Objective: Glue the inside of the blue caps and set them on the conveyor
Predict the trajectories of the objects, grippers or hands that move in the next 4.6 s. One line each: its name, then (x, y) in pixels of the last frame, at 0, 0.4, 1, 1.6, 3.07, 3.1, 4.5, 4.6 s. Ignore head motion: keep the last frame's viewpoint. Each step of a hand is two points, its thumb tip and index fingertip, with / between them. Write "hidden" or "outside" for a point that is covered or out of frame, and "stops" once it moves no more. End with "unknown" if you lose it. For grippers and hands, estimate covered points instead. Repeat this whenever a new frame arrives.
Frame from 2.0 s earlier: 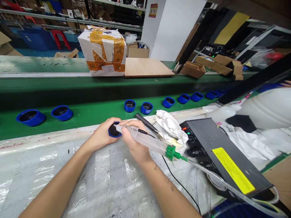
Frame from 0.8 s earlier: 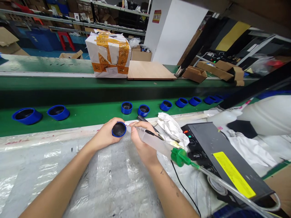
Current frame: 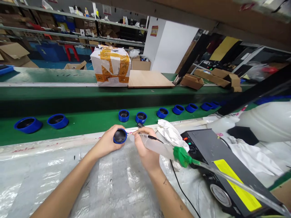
glue syringe with green cap: (160, 147) (168, 143) (170, 143) (151, 149) stops
blue cap with black inside: (120, 136) (99, 118) (73, 122) stops
blue cap with black inside: (124, 116) (124, 116) (123, 123) (119, 132) (120, 134) stops
left hand: (124, 142)/(125, 130) (104, 122)/(95, 111) (121, 127)/(119, 128) (121, 137)/(124, 126) (122, 138)/(124, 129) (122, 139)/(124, 129) stops
right hand: (136, 133)/(137, 132) (147, 127)/(147, 127) (152, 125)/(151, 127) (132, 134)/(132, 133) (133, 136)/(132, 136) (133, 136)/(132, 136) (128, 138)/(127, 139) (128, 139)/(127, 139)

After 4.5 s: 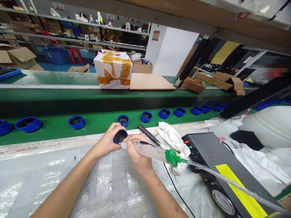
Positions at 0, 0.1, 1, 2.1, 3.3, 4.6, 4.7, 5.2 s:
glue syringe with green cap: (150, 151) (150, 152) (148, 151) (151, 149) (155, 152) (164, 151) (164, 151) (154, 148)
blue cap with black inside: (120, 137) (120, 137) (121, 137) (122, 138) (122, 138) (79, 121) stops
blue cap with black inside: (123, 121) (123, 121) (123, 121) (123, 121) (123, 121) (110, 125) (115, 128) (119, 135)
left hand: (120, 142)/(126, 132) (121, 142)/(127, 132) (123, 141)/(127, 131) (122, 142)/(127, 132) (122, 142)/(126, 131) (111, 130)/(112, 118) (116, 133)/(117, 121) (123, 142)/(123, 129)
right hand: (128, 140)/(127, 141) (128, 140)/(127, 141) (126, 139)/(126, 138) (130, 136)/(132, 134) (135, 136)/(134, 137) (143, 133)/(145, 129) (141, 134)/(142, 133) (135, 135)/(135, 135)

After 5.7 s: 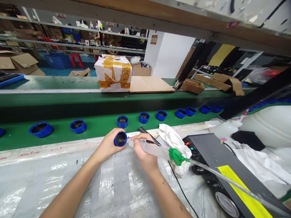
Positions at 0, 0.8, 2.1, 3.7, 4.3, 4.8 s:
glue syringe with green cap: (155, 150) (153, 150) (149, 154) hidden (157, 151) (156, 153)
right hand: (135, 140)/(135, 139) (132, 142)/(132, 143) (127, 145)/(127, 143) unknown

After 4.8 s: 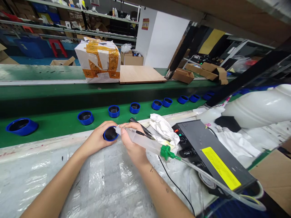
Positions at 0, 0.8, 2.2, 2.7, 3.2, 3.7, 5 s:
glue syringe with green cap: (145, 142) (144, 141) (156, 134) (154, 134) (145, 141) (144, 141) (141, 139)
blue cap with black inside: (110, 134) (108, 133) outside stops
blue cap with black inside: (85, 117) (85, 117) (85, 117) (74, 122) (99, 133) (102, 136) (102, 137)
left hand: (117, 138)/(118, 126) (118, 137)/(117, 126) (69, 115)/(57, 108) (93, 126)/(89, 126) (112, 139)/(112, 122) (112, 140)/(115, 128) (110, 143)/(115, 131)
right hand: (122, 129)/(125, 128) (124, 130)/(125, 130) (134, 122)/(137, 122) (132, 123)/(135, 123) (123, 130)/(124, 130) (123, 132)/(122, 131) (118, 136)/(118, 137)

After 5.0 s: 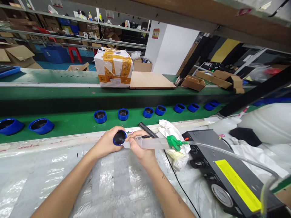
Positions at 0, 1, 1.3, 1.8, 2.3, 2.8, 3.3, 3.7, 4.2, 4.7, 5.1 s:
glue syringe with green cap: (152, 144) (148, 145) (148, 145) (149, 145) (152, 143) (155, 144) (156, 146) (166, 144) (163, 144) (161, 144) (155, 144)
blue cap with black inside: (120, 137) (119, 138) (119, 138) (120, 138) (121, 139) (122, 138) (120, 137) (49, 117) (36, 127) stops
blue cap with black inside: (123, 114) (123, 114) (123, 114) (123, 114) (123, 114) (123, 114) (123, 114) (123, 114) (123, 114) (110, 124) (123, 135)
left hand: (120, 145)/(125, 133) (123, 145)/(126, 133) (123, 145)/(126, 133) (124, 144)/(126, 133) (123, 144)/(126, 132) (123, 144)/(125, 132) (123, 143)/(124, 131) (61, 114)/(46, 110) (93, 117)/(91, 111) (111, 129)/(108, 129) (119, 141)/(125, 131)
right hand: (130, 138)/(129, 139) (126, 139)/(126, 137) (126, 137)/(127, 136) (127, 136)/(129, 134) (131, 132)/(133, 132) (134, 132)/(135, 132) (136, 133)/(136, 134) (144, 129)/(145, 130) (141, 129)/(142, 131) (139, 131)/(140, 132) (135, 132)/(136, 131)

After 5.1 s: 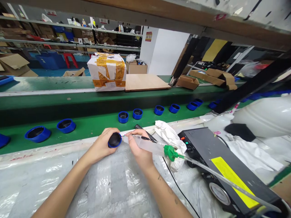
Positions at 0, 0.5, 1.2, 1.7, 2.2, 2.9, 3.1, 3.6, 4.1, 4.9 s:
glue syringe with green cap: (149, 146) (150, 146) (146, 147) (143, 147) (142, 148) (140, 150) (140, 150) (141, 150) (146, 148) (148, 149)
right hand: (129, 135)/(130, 135) (129, 137)/(129, 137) (126, 140)/(126, 141) (123, 142)/(123, 143) (120, 143)/(120, 142) (119, 143)/(119, 142) (118, 143)/(119, 140) (120, 140)/(122, 138) (124, 137)/(126, 135) (126, 137)/(127, 136)

